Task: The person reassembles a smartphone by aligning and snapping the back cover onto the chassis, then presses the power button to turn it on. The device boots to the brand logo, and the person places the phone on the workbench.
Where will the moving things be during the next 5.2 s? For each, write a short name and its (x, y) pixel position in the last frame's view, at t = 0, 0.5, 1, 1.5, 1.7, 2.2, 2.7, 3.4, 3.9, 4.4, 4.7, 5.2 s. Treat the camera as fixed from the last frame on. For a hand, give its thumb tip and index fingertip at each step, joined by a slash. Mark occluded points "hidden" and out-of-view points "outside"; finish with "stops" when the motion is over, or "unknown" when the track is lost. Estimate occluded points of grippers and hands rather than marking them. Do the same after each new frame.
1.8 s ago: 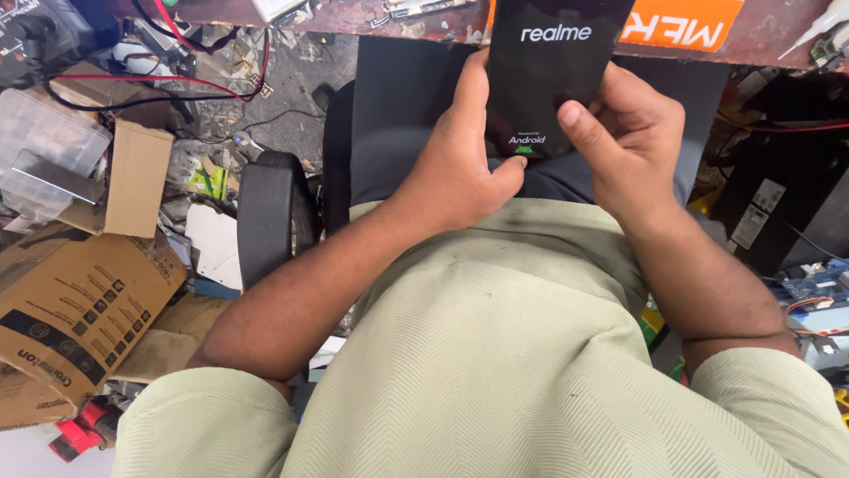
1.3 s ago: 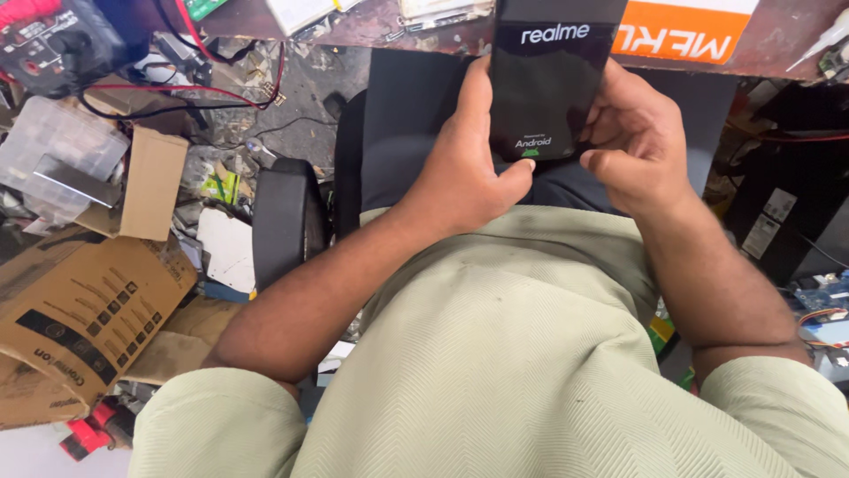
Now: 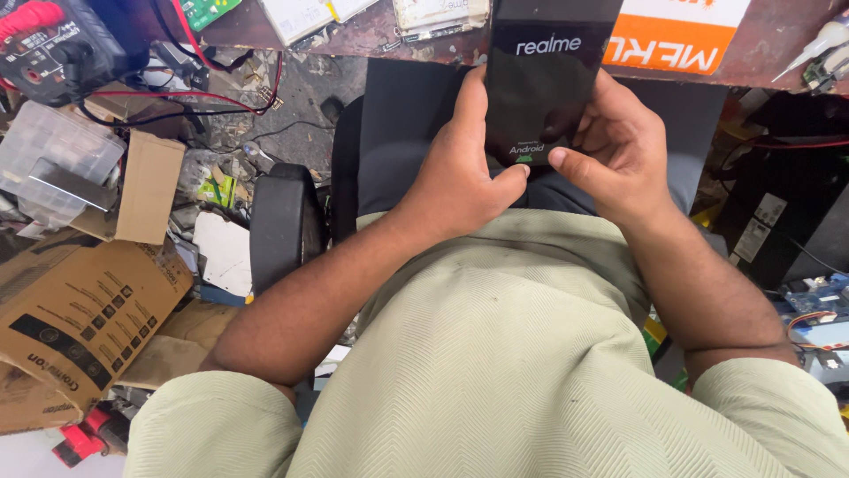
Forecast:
black Realme smartphone with open back: (544, 64) (548, 66) (557, 67) (554, 66) (554, 65) (552, 64) (552, 67) (551, 47) (560, 55) (573, 66) (568, 63) (595, 89)
left hand: (522, 168)/(491, 56) (525, 169)/(501, 61) (523, 170)/(510, 67) (523, 172)/(505, 68) (522, 170)/(505, 68) (526, 171)/(506, 75) (528, 174)/(508, 79) (524, 174)/(509, 79) (541, 188)/(516, 70) (547, 196)/(535, 89) (550, 191)/(530, 85) (558, 206)/(548, 104)
right hand: (552, 155)/(559, 63) (555, 154)/(560, 69) (554, 156)/(561, 74) (555, 155)/(564, 65) (550, 156)/(563, 65) (569, 146)/(571, 66) (562, 145)/(569, 69) outside outside outside (649, 95)/(632, 54) (625, 154)/(600, 121)

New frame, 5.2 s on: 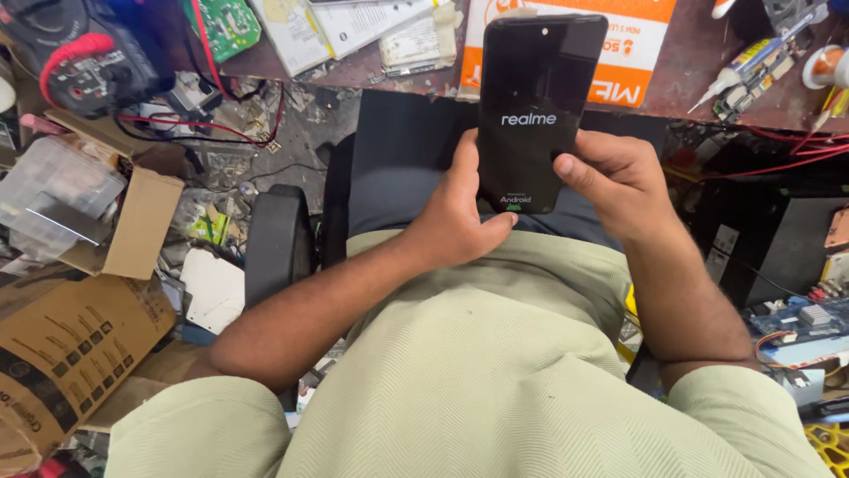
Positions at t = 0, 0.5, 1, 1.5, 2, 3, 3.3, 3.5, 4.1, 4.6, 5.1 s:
black Realme smartphone with open back: (533, 114) (532, 119) (530, 115) (530, 118) (527, 113) (526, 111) (533, 106) (585, 90) (619, 68) (582, 30) (575, 37)
left hand: (512, 213)/(497, 126) (506, 214)/(498, 131) (502, 210)/(496, 130) (502, 209)/(492, 124) (498, 209)/(489, 124) (498, 209)/(487, 124) (507, 211)/(489, 123) (521, 227)/(521, 135) (535, 242)/(551, 215) (532, 237)/(547, 219) (506, 178)/(521, 169)
right hand: (561, 165)/(540, 140) (553, 172)/(541, 156) (548, 168)/(540, 149) (551, 171)/(544, 160) (549, 163)/(533, 149) (548, 162)/(532, 151) (555, 160)/(543, 147) (622, 139)/(611, 142) (658, 107)/(645, 86) (614, 68)/(608, 54) (580, 106)/(604, 34)

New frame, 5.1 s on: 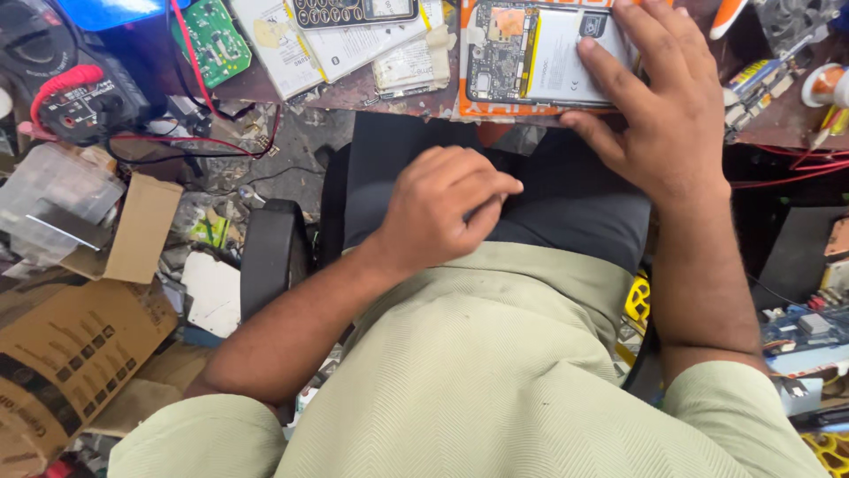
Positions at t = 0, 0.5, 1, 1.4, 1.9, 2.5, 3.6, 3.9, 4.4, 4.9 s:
black Realme smartphone with open back: (564, 56) (565, 79) (555, 71) (555, 90) (540, 86) (547, 85) (551, 87) (552, 84) stops
left hand: (495, 197)/(510, 189) (518, 142)/(514, 23) (500, 134)/(503, 35) (492, 148)/(511, 47) (491, 149)/(519, 40) (495, 146)/(515, 49) (491, 139)/(508, 41) (494, 139)/(507, 36) (496, 138)/(513, 37) (497, 136)/(507, 44)
right hand: (570, 123)/(591, 54) (595, 142)/(607, 83) (592, 134)/(605, 67) (610, 149)/(607, 98) (570, 146)/(561, 89) (586, 146)/(589, 93) (580, 142)/(589, 92) (582, 140)/(593, 90) stops

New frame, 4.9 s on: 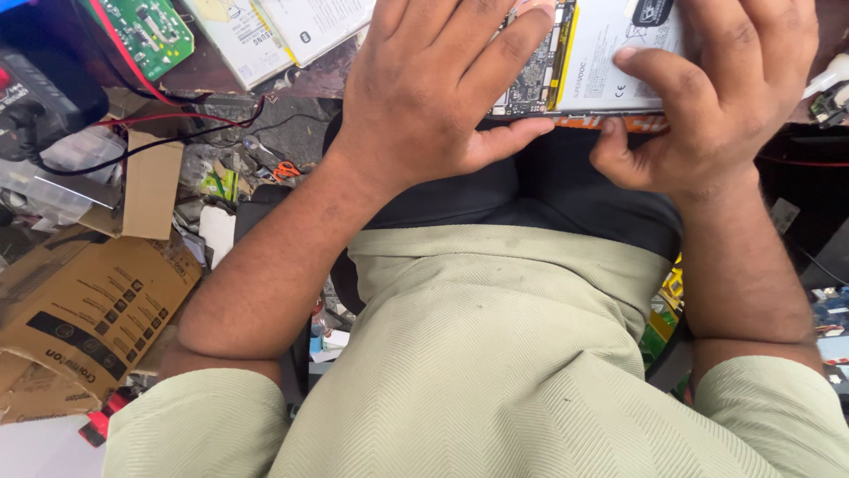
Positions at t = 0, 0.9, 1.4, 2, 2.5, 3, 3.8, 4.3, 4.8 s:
black Realme smartphone with open back: (590, 53) (575, 74) (627, 82) (661, 88) (653, 87) (661, 96) (639, 93) (623, 77) (651, 69)
left hand: (512, 128)/(527, 15) (538, 141)/(546, 5) (574, 156)/(626, 14) (583, 168)/(649, 21) (582, 168)/(645, 23) (590, 178)/(636, 30) (579, 168)/(621, 46) (563, 156)/(584, 37) (580, 141)/(624, 18)
right hand: (616, 121)/(638, 54) (576, 163)/(598, 96) (600, 147)/(658, 67) outside unknown

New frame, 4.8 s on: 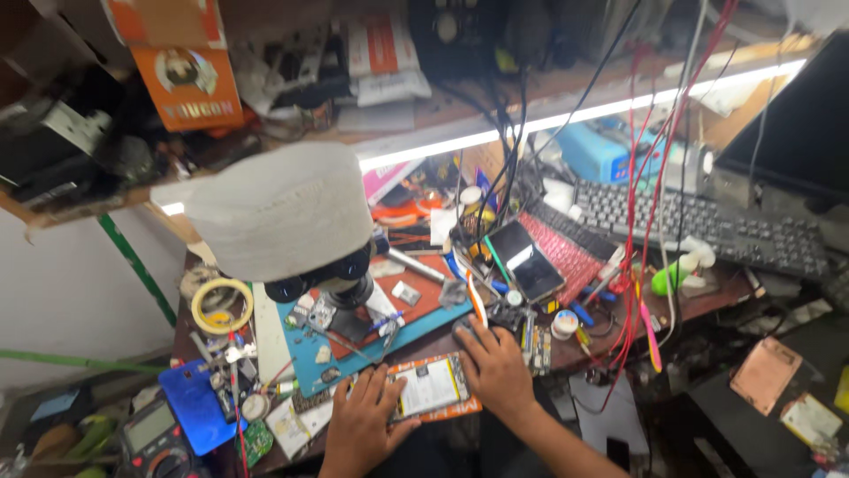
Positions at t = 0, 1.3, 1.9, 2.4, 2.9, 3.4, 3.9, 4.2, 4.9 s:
black Realme smartphone with open back: (422, 388) (408, 391) (409, 391) (411, 390) (411, 391) (412, 390) (398, 384) (392, 366) (411, 382)
left hand: (419, 424)/(400, 378) (400, 433)/(391, 385) (408, 434)/(392, 383) (409, 431)/(394, 384) (411, 430)/(392, 383) (410, 427)/(390, 382) (404, 405)/(383, 366) (396, 347)/(402, 347) (417, 412)/(396, 369)

